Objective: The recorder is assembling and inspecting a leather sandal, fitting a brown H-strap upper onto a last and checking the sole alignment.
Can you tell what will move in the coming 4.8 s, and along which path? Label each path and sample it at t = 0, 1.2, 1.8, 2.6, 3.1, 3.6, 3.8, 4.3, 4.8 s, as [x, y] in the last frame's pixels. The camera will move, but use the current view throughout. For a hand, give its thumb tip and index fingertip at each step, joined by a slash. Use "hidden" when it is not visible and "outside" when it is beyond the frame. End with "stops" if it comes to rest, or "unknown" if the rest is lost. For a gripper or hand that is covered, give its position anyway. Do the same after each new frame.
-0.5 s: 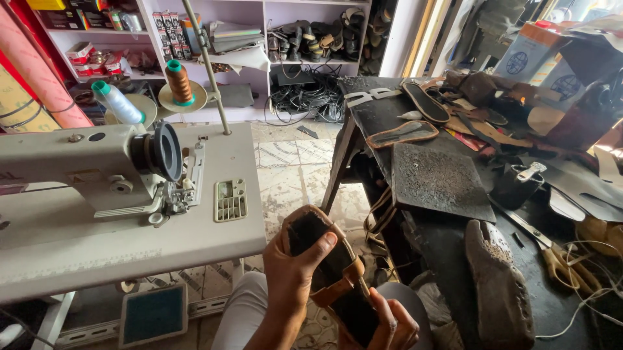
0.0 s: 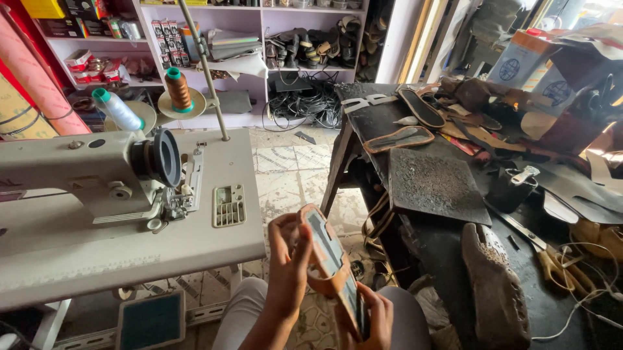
brown leather H-strap sandal: [333, 269] [315, 277] [328, 297] [347, 308] [350, 309] [347, 306] [327, 287] [317, 263] [327, 255]
left hand: [313, 236]/[296, 220] [304, 239]/[321, 218] [317, 251]/[313, 246] [347, 287]/[336, 260] [349, 285]/[344, 266] [342, 278]/[337, 264] [312, 257]/[311, 251] [275, 245]/[299, 234] [318, 271]/[318, 242]
right hand: [336, 307]/[364, 287] [329, 316]/[317, 302] [356, 280]/[343, 274] [369, 283]/[367, 276] [368, 284]/[370, 280] [376, 284]/[370, 276] [369, 284]/[361, 272] [330, 304]/[327, 290] [334, 301]/[331, 288]

